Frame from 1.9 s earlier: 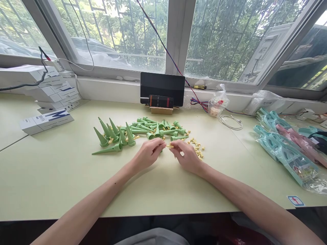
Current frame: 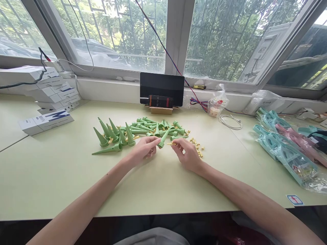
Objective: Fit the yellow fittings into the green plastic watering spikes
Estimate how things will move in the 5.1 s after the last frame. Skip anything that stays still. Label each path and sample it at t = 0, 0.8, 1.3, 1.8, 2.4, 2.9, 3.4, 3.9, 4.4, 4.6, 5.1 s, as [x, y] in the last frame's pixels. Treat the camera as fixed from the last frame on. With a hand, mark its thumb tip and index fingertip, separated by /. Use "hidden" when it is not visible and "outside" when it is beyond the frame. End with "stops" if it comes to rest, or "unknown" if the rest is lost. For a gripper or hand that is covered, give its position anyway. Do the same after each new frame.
left hand: [163, 140]/[160, 148] [165, 140]/[164, 147] [165, 141]/[165, 146] [166, 142]/[166, 146] [167, 145]/[166, 146] [168, 146]/[167, 145] stops

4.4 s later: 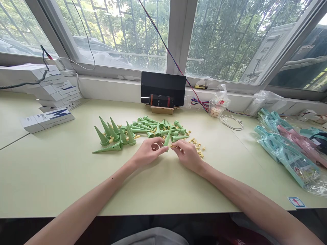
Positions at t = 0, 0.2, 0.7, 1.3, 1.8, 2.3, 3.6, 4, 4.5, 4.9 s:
left hand: [169, 148]/[168, 147] [169, 148]/[169, 146] [169, 148]/[169, 145] [170, 149]/[168, 147] [170, 148]/[169, 146] [169, 148]/[170, 144] [168, 147]/[173, 144] [168, 147]/[174, 142] [168, 147]/[173, 147] [169, 149]/[173, 147]
right hand: [173, 148]/[171, 148] [173, 147]/[172, 148] [173, 148]/[172, 149] [173, 147]/[174, 151] [174, 147]/[175, 151] [174, 147]/[177, 153] [174, 146]/[175, 155] [174, 145]/[173, 154] [173, 146]/[174, 155] [173, 147]/[177, 157]

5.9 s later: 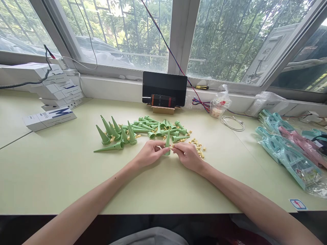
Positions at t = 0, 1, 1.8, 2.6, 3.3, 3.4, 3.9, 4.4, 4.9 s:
left hand: [171, 148]/[174, 150] [171, 147]/[173, 150] [171, 146]/[171, 150] [171, 150]/[171, 146] [170, 151]/[172, 143] [170, 151]/[172, 143] [169, 150]/[173, 144] [169, 148]/[173, 141] [168, 147]/[171, 140]

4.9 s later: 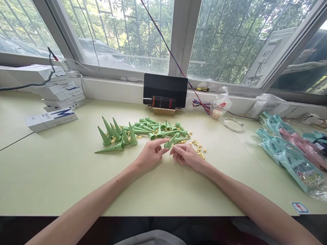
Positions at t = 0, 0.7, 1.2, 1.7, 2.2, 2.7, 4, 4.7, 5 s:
left hand: [169, 148]/[172, 141] [169, 151]/[174, 145] [170, 152]/[173, 150] [170, 153]/[174, 152] [170, 153]/[176, 151] [171, 151]/[175, 146] [171, 150]/[173, 143] [171, 148]/[174, 142] [171, 148]/[173, 140]
right hand: [173, 146]/[171, 156] [173, 148]/[173, 158] [172, 151]/[177, 162] [173, 152]/[178, 161] [174, 152]/[177, 160] [174, 151]/[174, 156] [175, 149]/[178, 159] [174, 146]/[174, 155] [175, 146]/[175, 154]

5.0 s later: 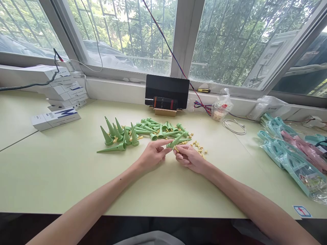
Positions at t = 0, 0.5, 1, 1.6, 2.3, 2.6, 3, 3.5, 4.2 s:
left hand: [173, 149]/[174, 141] [172, 150]/[174, 142] [173, 152]/[176, 146] [174, 151]/[177, 147] [173, 151]/[176, 144] [173, 151]/[176, 143] [173, 151]/[175, 143] [173, 152]/[175, 144] [174, 153]/[173, 157]
right hand: [176, 146]/[176, 154] [176, 147]/[176, 155] [174, 149]/[177, 159] [176, 151]/[179, 159] [175, 148]/[177, 157] [176, 148]/[176, 156] [176, 148]/[176, 156] [175, 149]/[178, 158] [176, 151]/[182, 157]

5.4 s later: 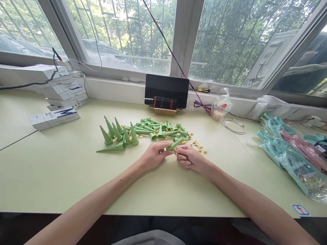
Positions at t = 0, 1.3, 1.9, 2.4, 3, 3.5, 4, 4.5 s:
left hand: [173, 151]/[179, 147] [172, 149]/[168, 160] [172, 149]/[169, 160] [172, 148]/[170, 159] [173, 148]/[174, 154] [172, 149]/[170, 159] [171, 146]/[168, 155] [172, 147]/[171, 153]

